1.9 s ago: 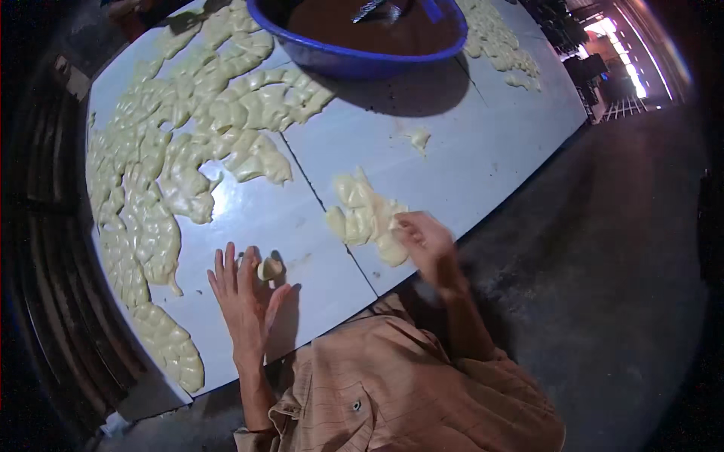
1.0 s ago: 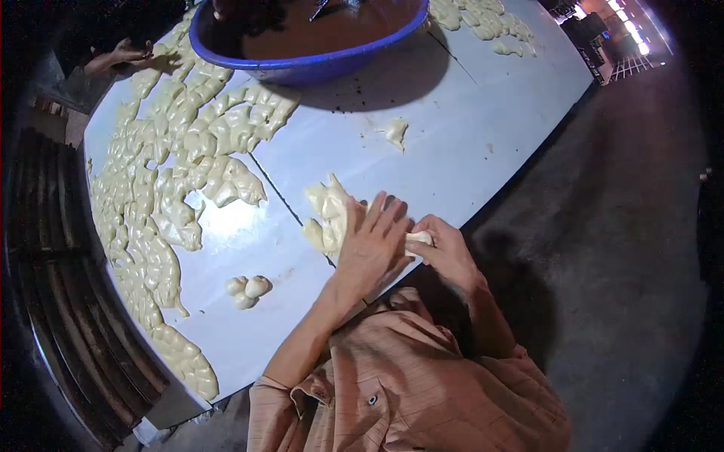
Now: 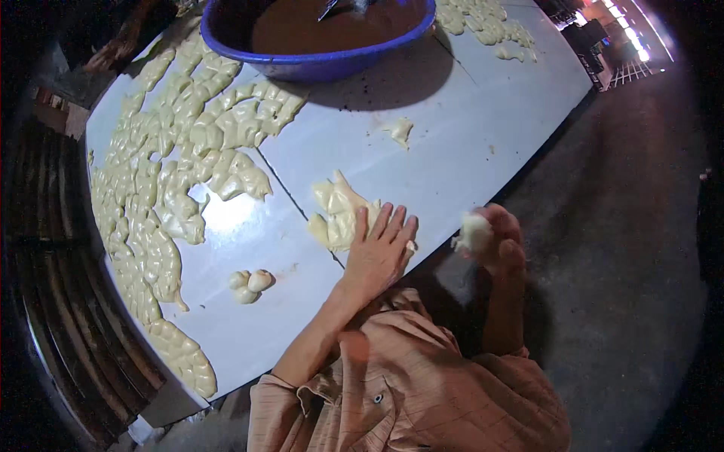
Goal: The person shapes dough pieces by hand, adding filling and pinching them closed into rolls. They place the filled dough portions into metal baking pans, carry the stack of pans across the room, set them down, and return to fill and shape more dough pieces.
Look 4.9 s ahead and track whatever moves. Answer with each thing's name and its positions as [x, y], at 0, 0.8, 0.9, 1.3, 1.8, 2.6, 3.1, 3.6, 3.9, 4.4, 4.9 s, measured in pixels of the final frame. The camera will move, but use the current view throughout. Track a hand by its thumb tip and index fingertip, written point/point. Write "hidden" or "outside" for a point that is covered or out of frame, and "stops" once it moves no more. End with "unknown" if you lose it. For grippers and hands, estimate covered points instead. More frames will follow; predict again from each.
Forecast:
pale dough piece: [475, 233] [428, 177] [415, 172] [350, 58] [331, 48] [250, 222] [244, 261] [255, 274] [243, 280] [252, 282] [256, 279]
left hand: [408, 250]/[411, 214] [408, 184]/[353, 140] [436, 179]/[371, 121] [379, 147]/[325, 115] [319, 178]/[312, 164] [224, 251]/[228, 235] [211, 278]/[218, 263] [214, 289]/[226, 276] [204, 305]/[198, 283] [246, 323]/[220, 288] [243, 314]/[225, 286]
right hand: [497, 243]/[475, 219] [416, 181]/[423, 167] [411, 173]/[416, 157] [343, 31]/[335, 29] [298, 33]/[305, 38] [236, 254]/[226, 238] [235, 292]/[220, 276] [229, 282]/[229, 267] [234, 299]/[226, 287] [239, 290]/[236, 281] [251, 308]/[234, 285]

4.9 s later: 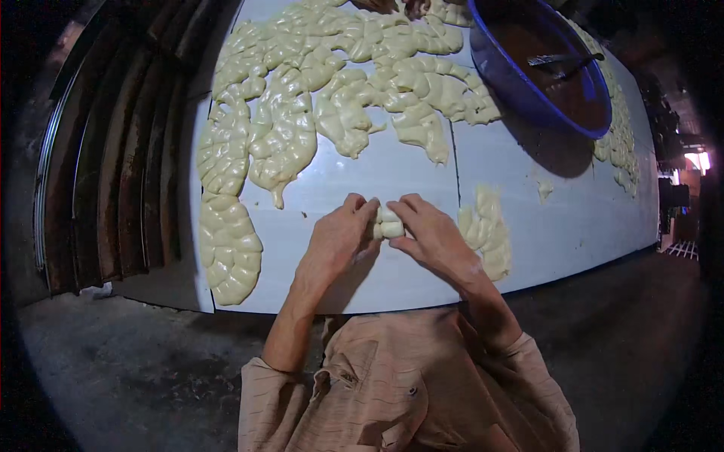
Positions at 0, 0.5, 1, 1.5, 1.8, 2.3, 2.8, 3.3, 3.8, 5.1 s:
pale dough piece: [388, 215] [379, 233] [387, 227] stops
pale dough piece: hidden [516, 243] [516, 246] [528, 257] [533, 263] [531, 269] [532, 275] [545, 239] [561, 206] [558, 101]
left hand: [374, 238]/[375, 202] [368, 262]/[363, 208] [491, 250]/[520, 219] [520, 256]/[524, 246] [527, 256]/[546, 236] [524, 261]/[530, 255] [517, 259]/[529, 251] [550, 258]/[546, 221] [576, 216]/[551, 150] [545, 132]/[538, 127]
right hand: [395, 235]/[392, 205] [409, 257]/[408, 210] [507, 254]/[523, 247] [523, 255]/[524, 248] [527, 262]/[530, 255] [528, 264]/[530, 259] [532, 276]/[533, 271] [555, 243]/[554, 227] [555, 213]/[562, 199] [568, 77]/[561, 77]

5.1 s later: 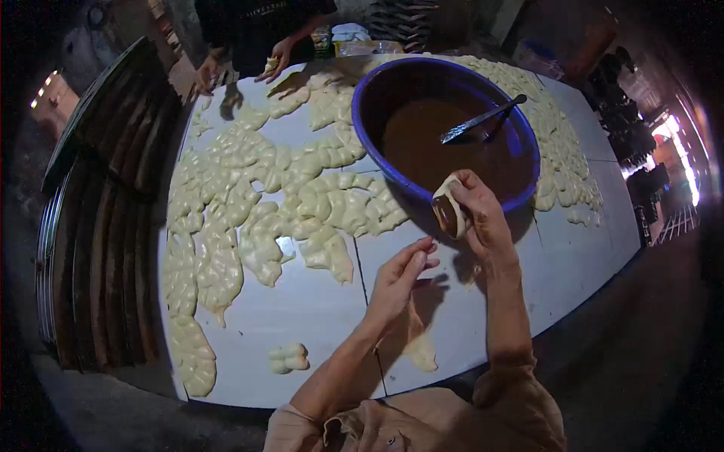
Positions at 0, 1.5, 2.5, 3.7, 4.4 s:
pale dough piece: [449, 207] [330, 328] [315, 347] stops
pale dough piece: hidden hidden [399, 349] [445, 351] [447, 363]
left hand: [423, 254]/[427, 243] [309, 338]/[314, 321] [312, 365]/[305, 340] [423, 345]/[441, 335] [430, 351]/[442, 347]
right hand: [452, 180]/[447, 180] [320, 328]/[328, 322] [371, 362]/[384, 344] [442, 349]/[447, 345] [443, 365]/[447, 357]

